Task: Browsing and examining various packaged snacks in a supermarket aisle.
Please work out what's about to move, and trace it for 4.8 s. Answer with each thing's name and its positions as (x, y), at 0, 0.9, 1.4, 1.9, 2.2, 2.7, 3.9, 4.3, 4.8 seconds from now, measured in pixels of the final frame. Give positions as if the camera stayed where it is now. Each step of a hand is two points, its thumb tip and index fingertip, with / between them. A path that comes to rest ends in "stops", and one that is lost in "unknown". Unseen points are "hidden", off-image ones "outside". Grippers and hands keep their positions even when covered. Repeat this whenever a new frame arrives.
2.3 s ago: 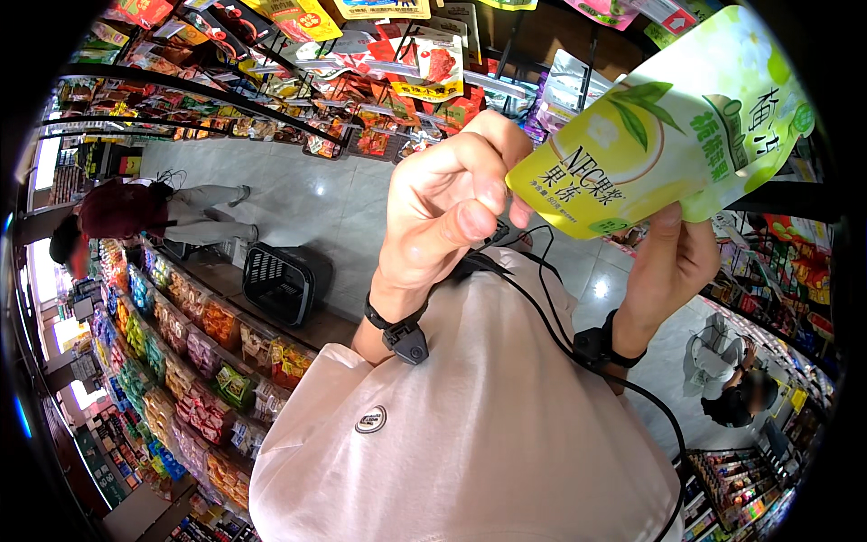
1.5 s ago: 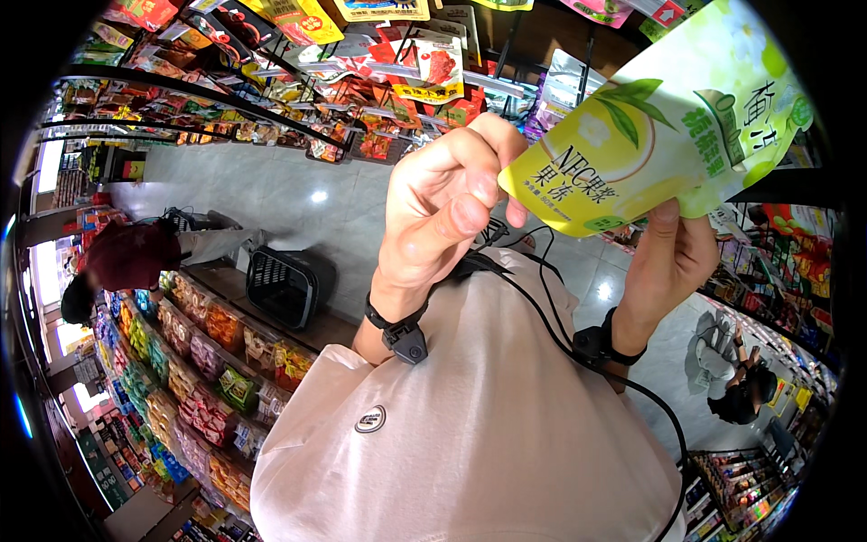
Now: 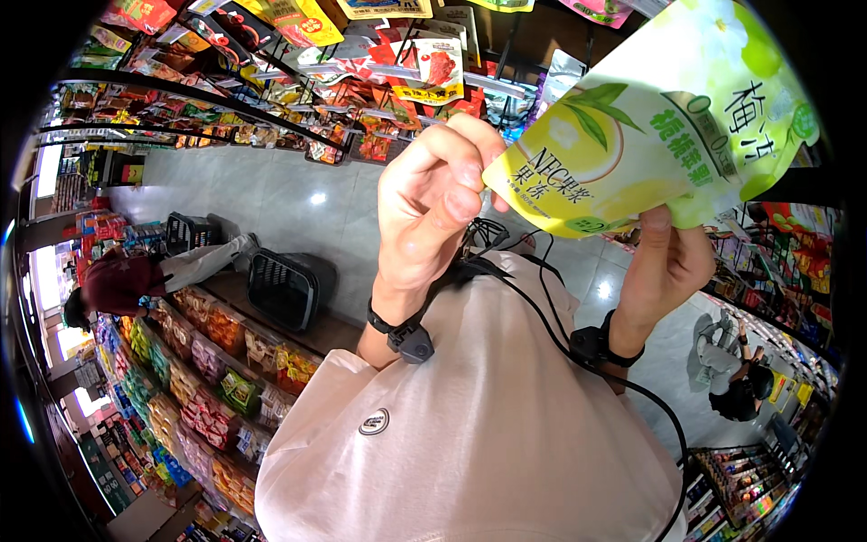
green plum jelly pouch: (653, 130) (651, 132) (620, 93) (633, 78) (681, 71) (758, 138) (594, 146) (536, 224) (420, 200)
left hand: (471, 195)/(476, 176) (500, 204)/(479, 188) (467, 214)/(466, 198) (470, 206)/(469, 191) (483, 202)/(476, 181) (516, 176)/(498, 156) (505, 234)/(526, 211) (468, 227)/(492, 198) (391, 173)/(451, 160)
right hand: (648, 202)/(647, 179) (642, 199)/(650, 181) (651, 204)/(645, 168) (650, 203)/(644, 170) (655, 203)/(653, 168) (657, 196)/(669, 174) (548, 204)/(547, 188) (584, 136)/(536, 118) (506, 121)/(512, 128)

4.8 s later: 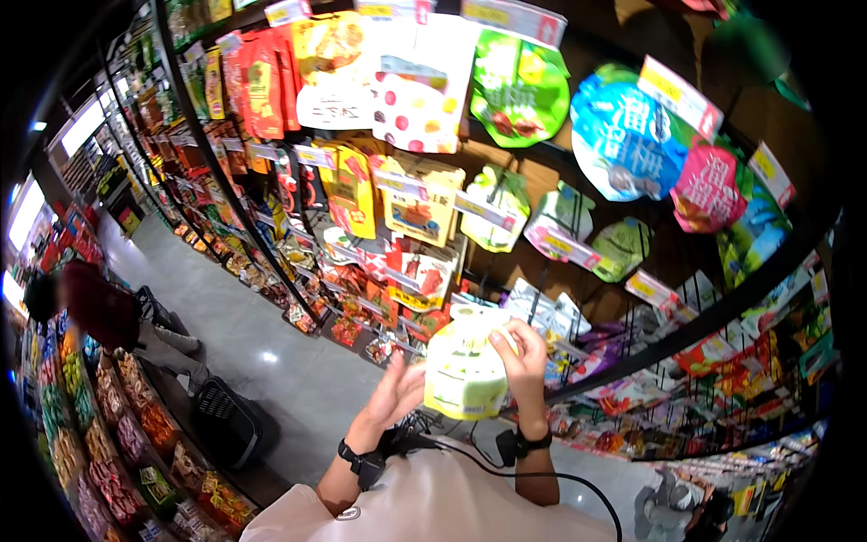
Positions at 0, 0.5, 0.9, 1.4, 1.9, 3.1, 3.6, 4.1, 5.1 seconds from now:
green plum jelly pouch: (466, 366) (364, 387) (352, 395) (496, 251) (499, 237) (420, 287) hidden hidden hidden
left hand: (413, 357)/(448, 357) (409, 376)/(418, 385) (397, 384)/(408, 382) (343, 456)/(341, 449) outside/(389, 538) outside outside unknown
right hand: (493, 334)/(495, 339) (427, 363)/(426, 331) (414, 361)/(410, 354) (506, 235)/(503, 227) (497, 216)/(495, 198) (319, 380)/(311, 364) (175, 435)/(171, 427) (144, 489)/(138, 489) outside

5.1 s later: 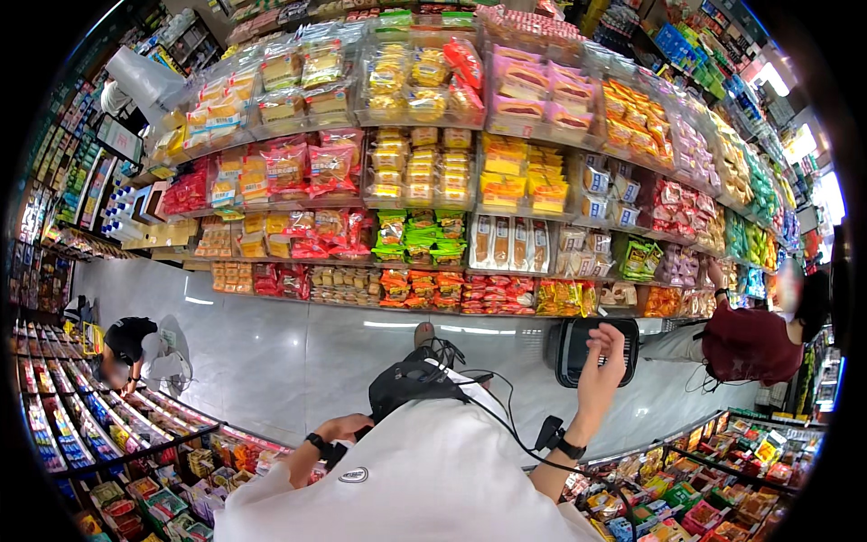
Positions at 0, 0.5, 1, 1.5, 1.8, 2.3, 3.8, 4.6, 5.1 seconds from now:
small orange snack packet: hidden hidden hidden (652, 131) (631, 129) (583, 175) (428, 267) (561, 350) (639, 428)
left hand: (375, 433)/(381, 430) (357, 388)/(366, 378) (372, 256)/(378, 241) (416, 270)/(420, 242) (418, 283)/(414, 253) (505, 256)/(496, 207) (429, 299)/(414, 235) (545, 340)/(550, 310) (628, 436)/(646, 399)
right hand: (600, 335)/(604, 321) (533, 266)/(533, 254) (569, 227)/(569, 213) (638, 145)/(648, 137) (615, 125)/(632, 120) (590, 167)/(591, 152) (435, 305)/(440, 254) (550, 378)/(570, 357) (622, 447)/(632, 421)

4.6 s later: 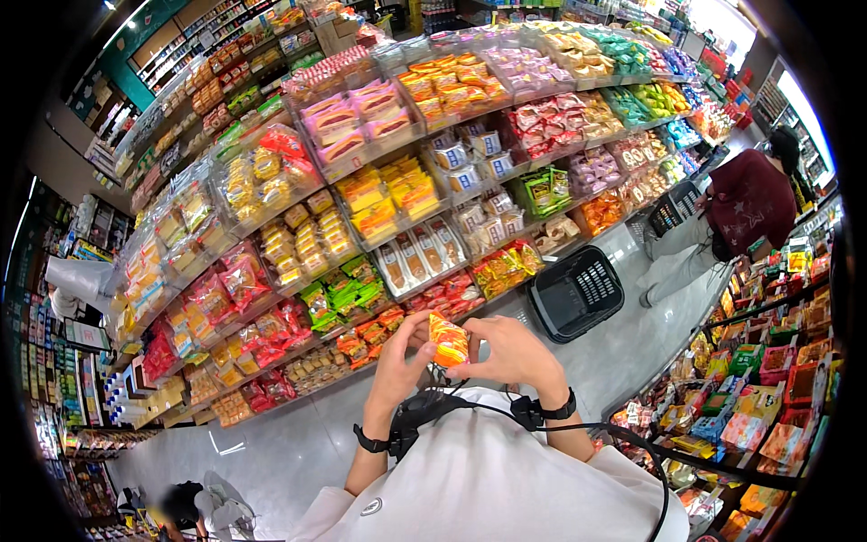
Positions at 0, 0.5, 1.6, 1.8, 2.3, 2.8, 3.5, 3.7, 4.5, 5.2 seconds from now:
small orange snack packet: (448, 341) (592, 361) (532, 345) (475, 341) (378, 339) (368, 315) (445, 261) (447, 268) (450, 171) (453, 95)
left hand: (435, 341)/(429, 311) (597, 374)/(592, 329) (528, 362)/(520, 323) (470, 356)/(461, 317) (362, 342)/(370, 328) (333, 313)/(371, 324) (410, 254)/(426, 277) (408, 264)/(424, 288) (413, 239)/(447, 252) (415, 251)/(443, 257)
right hand: (454, 372)/(472, 341) (600, 387)/(599, 355) (553, 349)/(550, 310) (491, 336)/(485, 303) (379, 342)/(375, 318) (394, 329)/(362, 266) (466, 245)/(430, 217) (468, 256)/(426, 230) (455, 164)/(451, 152) (436, 104)/(433, 95)

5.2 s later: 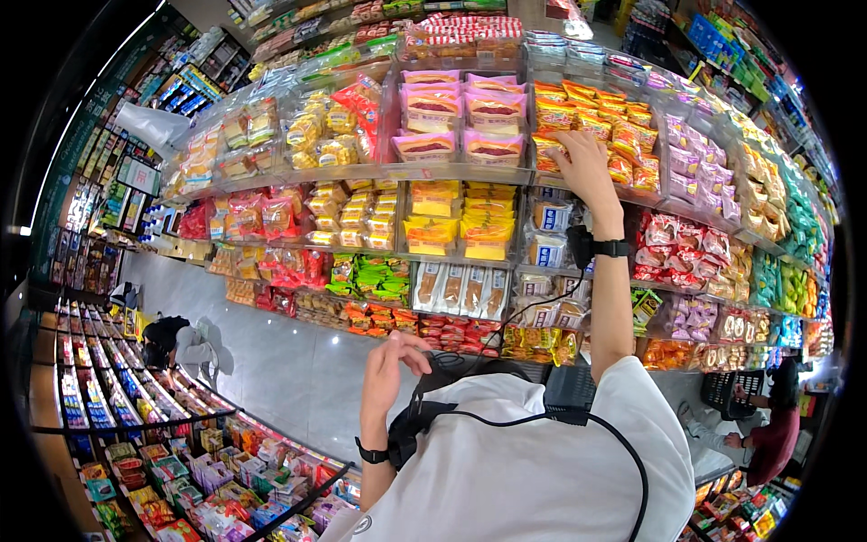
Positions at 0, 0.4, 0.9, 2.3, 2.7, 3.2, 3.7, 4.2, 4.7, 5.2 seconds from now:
small orange snack packet: (585, 144) (592, 160) (592, 160) hidden hidden hidden hidden hidden hidden hidden
small pink snack packet: hidden hidden (710, 200) (464, 303) (407, 361) (287, 383) (208, 418) (173, 395) (152, 318) (159, 288)
left hand: (394, 328)/(426, 344) (401, 333)/(426, 346) (440, 325)/(447, 311) (464, 332)/(438, 277) (388, 386)/(381, 342) (261, 416)/(245, 378) (207, 438)/(192, 423) (184, 412)/(174, 401) (159, 332)/(151, 325) (156, 293)/(152, 286)
right hand: (552, 146)/(556, 131) (592, 152)/(595, 131) (695, 199)/(706, 188) (490, 306)/(488, 284) (407, 386)/(400, 322) (262, 398)/(258, 363) (197, 416)/(188, 400) (173, 390)/(165, 380) (160, 319)/(159, 303) (165, 295)/(169, 280)

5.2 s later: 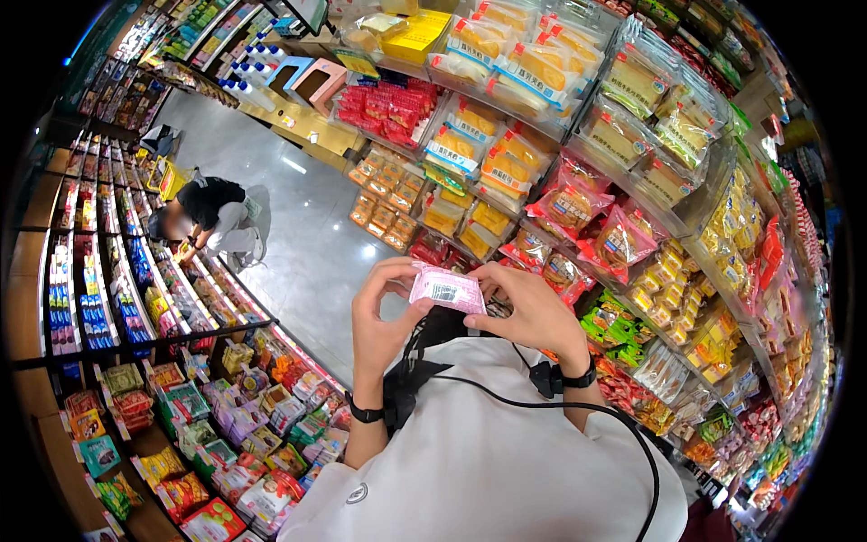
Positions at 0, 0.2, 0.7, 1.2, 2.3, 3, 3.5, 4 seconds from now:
small pink snack packet: (448, 290) (427, 259) (433, 222) (450, 223) (514, 300) (525, 310) (522, 293) (520, 298)
left hand: (433, 297)/(417, 270) (408, 263)/(395, 233) (416, 215)/(414, 203) (433, 208)/(437, 199) (495, 269)/(507, 279) (500, 278)/(515, 270) (491, 293)/(509, 246) (488, 296)/(508, 248)
right hand: (472, 320)/(474, 278) (447, 294)/(461, 254) (436, 254)/(461, 233) (454, 259)/(482, 241) (545, 304)/(538, 311) (554, 325)/(549, 342) (545, 318)/(539, 330) (544, 323)/(556, 303)

